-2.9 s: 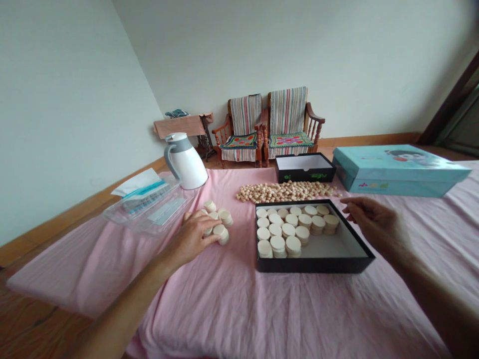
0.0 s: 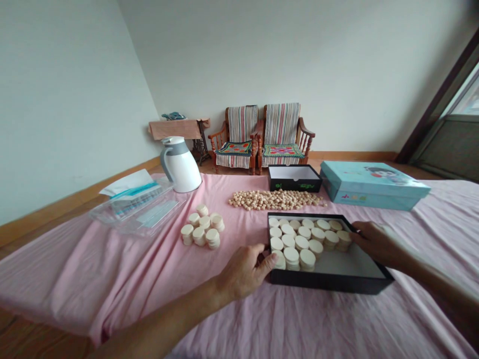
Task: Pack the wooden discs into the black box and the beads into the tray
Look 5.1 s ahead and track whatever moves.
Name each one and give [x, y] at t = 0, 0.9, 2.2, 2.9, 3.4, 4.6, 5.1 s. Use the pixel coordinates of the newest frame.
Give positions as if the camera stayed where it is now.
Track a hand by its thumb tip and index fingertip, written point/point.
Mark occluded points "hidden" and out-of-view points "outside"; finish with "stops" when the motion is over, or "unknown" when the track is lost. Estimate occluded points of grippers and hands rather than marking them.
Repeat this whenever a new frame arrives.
shallow black box: [323, 253] [283, 239] [272, 242] stops
stack of wooden discs: [203, 210] [203, 210] [203, 210] [202, 211] [223, 198] [281, 247] [267, 248]
left hand: [280, 256]/[268, 268] [235, 248]/[236, 225] [176, 228]/[185, 224] [167, 217]/[177, 217] [170, 217]/[178, 217] [220, 266]/[231, 250] [219, 266]/[230, 249]
right hand: [350, 232]/[356, 240] [310, 222]/[313, 235] unknown

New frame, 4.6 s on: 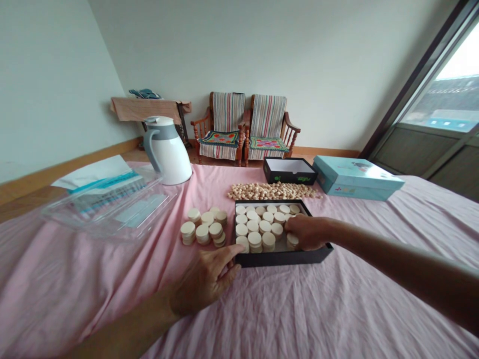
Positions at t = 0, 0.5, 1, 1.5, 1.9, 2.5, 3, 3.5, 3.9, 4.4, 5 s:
stack of wooden discs: [293, 240] [281, 242] stops
single wooden disc: hidden hidden [298, 238] [296, 238] [296, 227] [295, 210] [292, 207] [262, 207] stops
left hand: [236, 266]/[246, 248] [234, 266]/[246, 248] [230, 261]/[239, 242] [226, 257]/[236, 246] [225, 256]/[234, 245] [230, 260]/[241, 244] [232, 265]/[243, 248] [231, 271]/[245, 253] [232, 269]/[247, 252] [191, 230]/[188, 214] [188, 229]/[188, 215]
right hand: [300, 249]/[290, 239] [297, 249]/[292, 254] [311, 224]/[302, 227] [305, 238]/[296, 237] [318, 247]/[311, 251] [306, 221]/[302, 222] [294, 210]/[292, 212] [268, 201]/[265, 204] [274, 208]/[264, 211] [238, 215]/[228, 208] [228, 227]/[220, 219]

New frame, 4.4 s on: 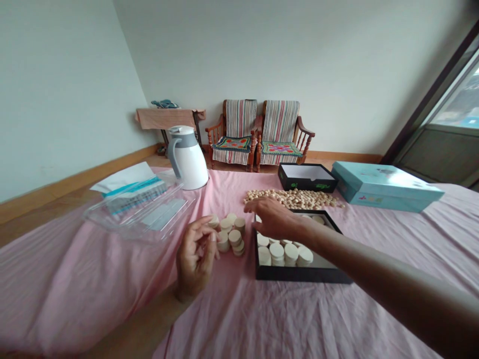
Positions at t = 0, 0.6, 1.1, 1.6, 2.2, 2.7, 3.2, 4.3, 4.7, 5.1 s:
stack of wooden discs: [239, 225] [238, 224] [238, 223] [324, 235] [324, 249] [321, 252] [317, 249] [312, 240] stops
left hand: [215, 236]/[212, 220] [212, 235]/[211, 221] [213, 234]/[212, 222] [220, 235]/[219, 223] [223, 239]/[223, 227] [225, 241]/[225, 228] [225, 240]/[227, 230] [219, 235]/[220, 225] [199, 221]/[200, 214] [191, 220]/[192, 214]
right hand: [258, 222]/[248, 214] [247, 234]/[238, 225] [243, 229]/[238, 221] [332, 241]/[322, 236] [333, 263]/[321, 252] [334, 266]/[319, 253] [327, 260]/[318, 256] [328, 241]/[316, 250] [263, 224]/[250, 221] [241, 229]/[235, 223]

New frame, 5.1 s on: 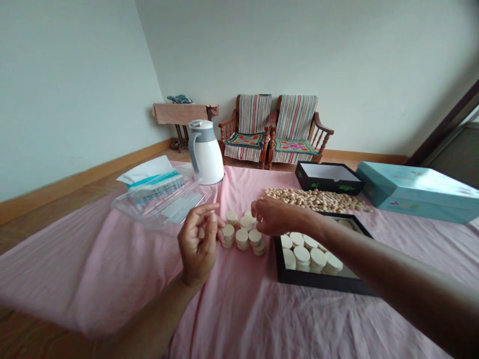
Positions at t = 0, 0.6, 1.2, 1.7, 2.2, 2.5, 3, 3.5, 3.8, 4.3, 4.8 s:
stack of wooden discs: [257, 241] [254, 241] [253, 241] [291, 227] [360, 250] [353, 256] [353, 261] [348, 262] stops
left hand: [217, 215]/[218, 209] [224, 221]/[224, 212] [227, 220]/[227, 213] [230, 223]/[230, 215] [242, 229]/[241, 221] [241, 230]/[241, 221] [241, 230]/[241, 222] [240, 228]/[240, 221] [228, 218]/[228, 212] [229, 230]/[231, 220] [234, 242]/[235, 235]
right hand: [263, 227]/[255, 220] [254, 246]/[253, 235] [259, 253]/[255, 245] [293, 235]/[293, 232] [375, 269]/[362, 257] [369, 269]/[355, 259] [374, 273]/[358, 268] [364, 239]/[363, 247] [302, 234]/[290, 235] [282, 304]/[266, 300] [284, 308]/[272, 312]

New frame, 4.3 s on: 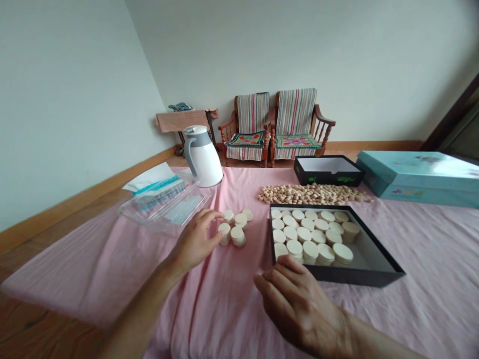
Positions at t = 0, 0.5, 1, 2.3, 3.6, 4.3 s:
stack of wooden discs: [224, 233] [224, 234] [224, 233] [360, 231] [354, 243] [354, 243]
left hand: [224, 228]/[226, 218] [230, 239]/[231, 233] [228, 239]/[232, 238] [360, 241]/[354, 234] [354, 232]/[363, 244] [361, 256]/[354, 262]
right hand: [270, 294]/[256, 291] [272, 298]/[261, 302] [269, 304]/[268, 310] [401, 212]/[391, 205] [371, 217]/[364, 223] [371, 218]/[365, 225]

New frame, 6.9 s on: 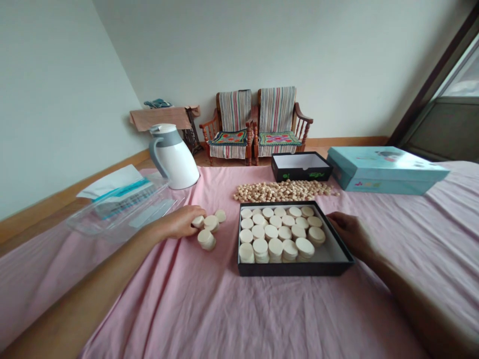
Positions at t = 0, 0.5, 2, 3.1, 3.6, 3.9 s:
stack of wooden discs: [198, 222] [221, 199] [323, 252] stops
left hand: [197, 228]/[202, 228] [225, 211]/[230, 204] [317, 255]/[325, 254] [310, 251]/[318, 262] [238, 211]/[241, 198] [240, 233]/[242, 217]
right hand: [326, 219]/[323, 226] [324, 218]/[321, 224] [323, 219]/[318, 224] [323, 219]/[318, 223] [334, 205]/[314, 208] unknown

